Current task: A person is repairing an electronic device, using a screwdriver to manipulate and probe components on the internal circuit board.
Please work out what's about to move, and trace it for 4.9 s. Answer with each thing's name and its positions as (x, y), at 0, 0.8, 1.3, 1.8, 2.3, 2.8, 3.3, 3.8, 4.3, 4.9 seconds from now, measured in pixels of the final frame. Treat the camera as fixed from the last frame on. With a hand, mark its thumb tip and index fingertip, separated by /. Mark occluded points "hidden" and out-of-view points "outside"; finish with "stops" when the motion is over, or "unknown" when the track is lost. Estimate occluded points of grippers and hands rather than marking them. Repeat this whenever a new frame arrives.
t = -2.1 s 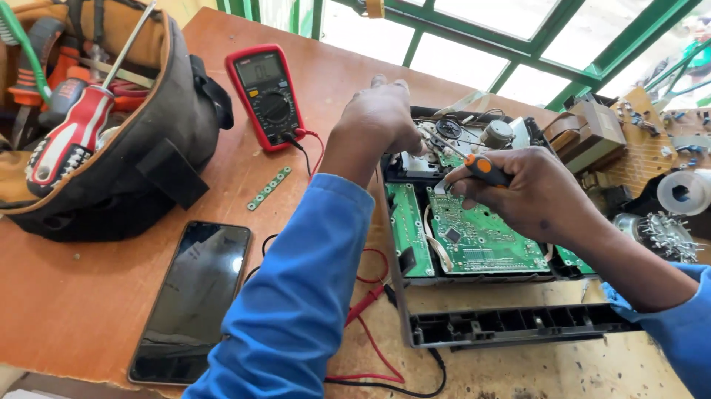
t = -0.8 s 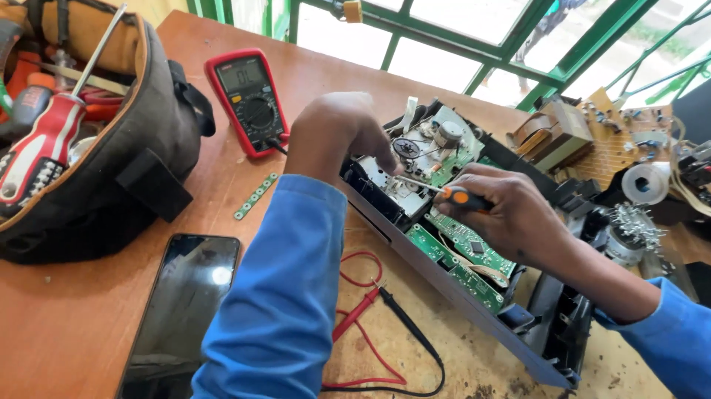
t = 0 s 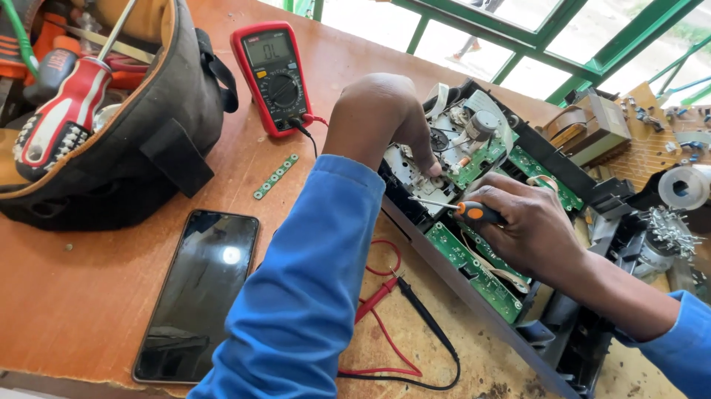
orange and black screwdriver: (469, 209) (477, 186) (478, 191) (482, 186) (486, 189) (521, 204) (519, 225) (526, 225) (554, 208) (564, 211)
black device chassis with green circuit boards: (494, 227) (499, 226) (501, 224) (501, 226) (500, 227) (496, 221) (497, 221) (496, 222) (503, 222) (507, 221)
left hand: (427, 165)/(400, 129) (447, 160)/(409, 118) (444, 172)/(410, 134) (442, 158)/(412, 128) (444, 159)/(412, 130) (446, 166)/(408, 123) (438, 177)/(401, 129) (437, 176)/(403, 126) (473, 181)/(499, 132) (514, 200)/(524, 171)
right hand: (457, 215)/(458, 213) (458, 209)/(459, 207) (461, 208)/(471, 203) (464, 209)/(466, 209) (464, 213)/(460, 205) (527, 226)/(533, 215) (526, 248)/(528, 226) (537, 249)/(537, 227) (565, 226)/(556, 211) (576, 226)/(566, 214)

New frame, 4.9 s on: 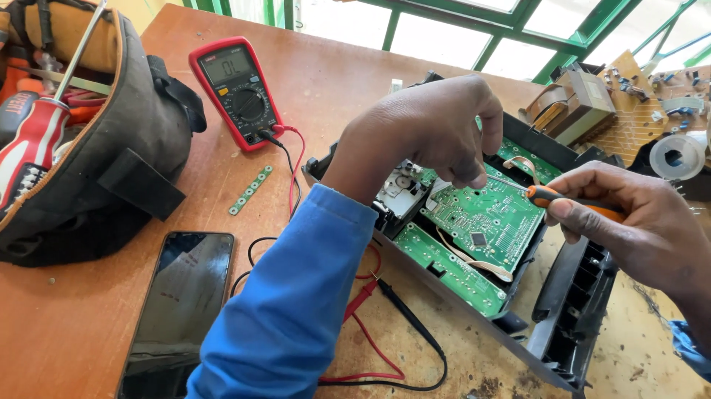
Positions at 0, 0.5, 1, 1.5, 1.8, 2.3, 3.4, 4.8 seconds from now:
orange and black screwdriver: (541, 196) (545, 177) (486, 176) (467, 209) (465, 209) (444, 209) (461, 173) (465, 123)
black device chassis with green circuit boards: (475, 214) (479, 214) (474, 217) (472, 217) (471, 218) (467, 219) (448, 222) (458, 223)
left hand: (479, 192)/(488, 161) (478, 190)/(476, 145) (440, 198)/(462, 163) (439, 211)/(458, 184) (428, 200)/(451, 167) (420, 180)/(431, 144) (456, 179)/(438, 179) (453, 137)/(451, 163)
right hand: (554, 211)/(544, 199) (533, 203)/(556, 186) (462, 198)/(462, 172) (461, 213)/(442, 187) (464, 203)/(438, 192) (439, 216)/(427, 204) (456, 195)/(467, 195) (428, 220)/(432, 214)

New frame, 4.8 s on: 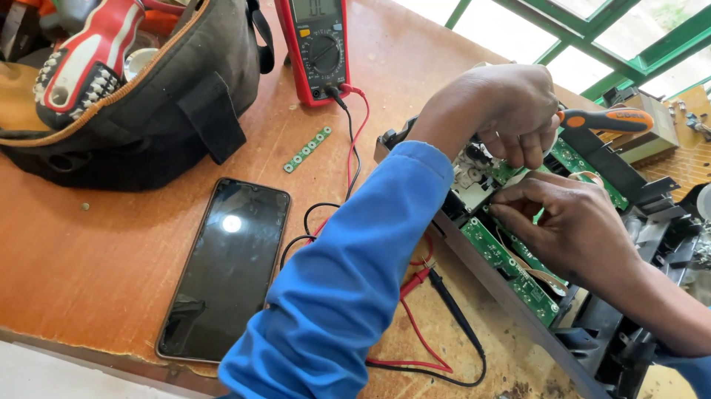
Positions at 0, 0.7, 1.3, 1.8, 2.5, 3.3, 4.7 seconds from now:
orange and black screwdriver: (573, 120) (573, 127) (579, 136) (588, 136) (588, 171) (574, 172) (550, 194)
left hand: (552, 131)/(544, 158) (546, 132)/(542, 160) (555, 140)/(548, 163) (570, 140)/(565, 160) (534, 188)/(554, 157) (523, 187)/(555, 164) (527, 174)/(538, 174)
right hand: (493, 213)/(496, 207) (483, 215)/(490, 216) (484, 230)/(499, 237) (650, 150)/(673, 138) (572, 173)/(616, 130) (560, 175)/(597, 133) (559, 163)/(549, 200)

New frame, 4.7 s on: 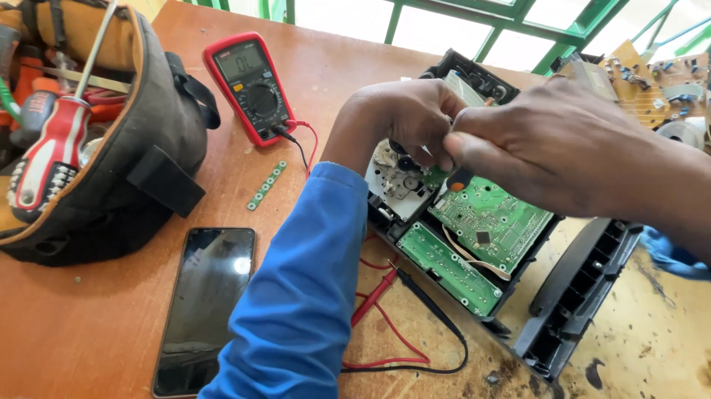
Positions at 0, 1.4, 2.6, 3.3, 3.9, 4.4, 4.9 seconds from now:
orange and black screwdriver: (459, 177) (463, 178) (473, 151) (475, 145) (523, 200) (510, 264) (500, 256)
black device chassis with green circuit boards: (480, 211) (488, 216) (490, 216) (489, 216) (498, 208) stops
left hand: (455, 162)/(463, 159) (444, 155)/(449, 153) (429, 159)/(438, 152) (431, 147)/(425, 146) (468, 164)/(488, 143) (480, 164)/(490, 141) (478, 159)/(491, 141)
right hand: (451, 151)/(466, 183) (442, 172)/(475, 151) (468, 167)/(479, 138) (457, 149)/(467, 132) (553, 195)/(542, 201) (526, 283)/(520, 277) (511, 277)/(542, 289)

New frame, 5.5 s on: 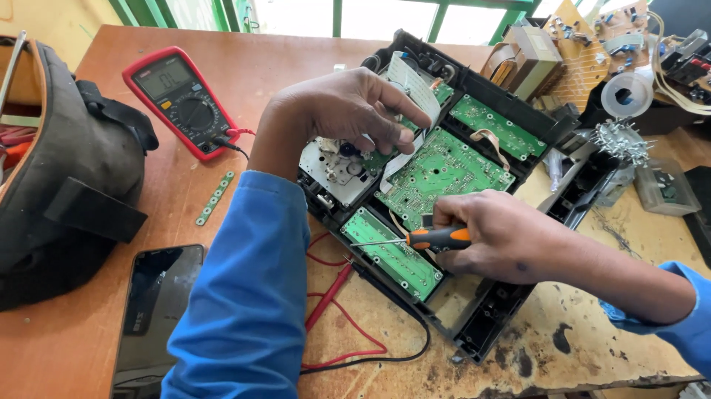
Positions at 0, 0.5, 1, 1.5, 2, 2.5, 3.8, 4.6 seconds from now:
orange and black screwdriver: (420, 239) (415, 230) (416, 231) (408, 236) (412, 237) (443, 196) (444, 218) (438, 218)
black device chassis with green circuit boards: (431, 191) (445, 195) (446, 195) (448, 199) (449, 199) (451, 199) (457, 192) (453, 192)
left hand: (407, 140)/(427, 127) (427, 145)/(438, 125) (425, 149)/(439, 130) (430, 151)/(446, 133) (431, 153)/(445, 132) (432, 132)/(430, 140) (438, 256)/(430, 259) (440, 267)/(422, 259)
right hand: (445, 263)/(456, 246) (415, 267)/(443, 239) (416, 277)/(435, 234) (415, 277)/(430, 245) (430, 264)/(432, 256) (459, 230)/(465, 230) (442, 281)/(483, 236) (437, 279)/(475, 237)

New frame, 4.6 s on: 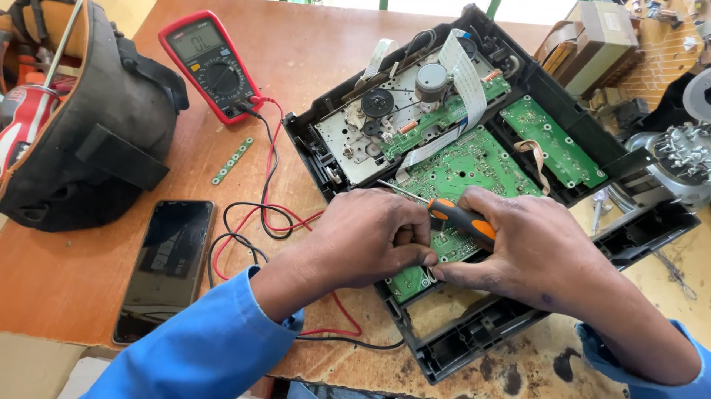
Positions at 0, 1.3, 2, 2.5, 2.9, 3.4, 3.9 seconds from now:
orange and black screwdriver: (444, 209) (593, 129) outside outside outside outside outside
black device chassis with green circuit boards: (464, 183) (446, 183) (452, 175) stops
left hand: (435, 260)/(417, 248) (442, 256)/(429, 264) (708, 155)/(707, 152) (704, 153)/(701, 158) (706, 162)/(706, 155) (690, 161)/(702, 166) (706, 151)/(709, 165)
right hand: (431, 272)/(484, 236) (581, 159)/(573, 172) outside outside outside outside outside

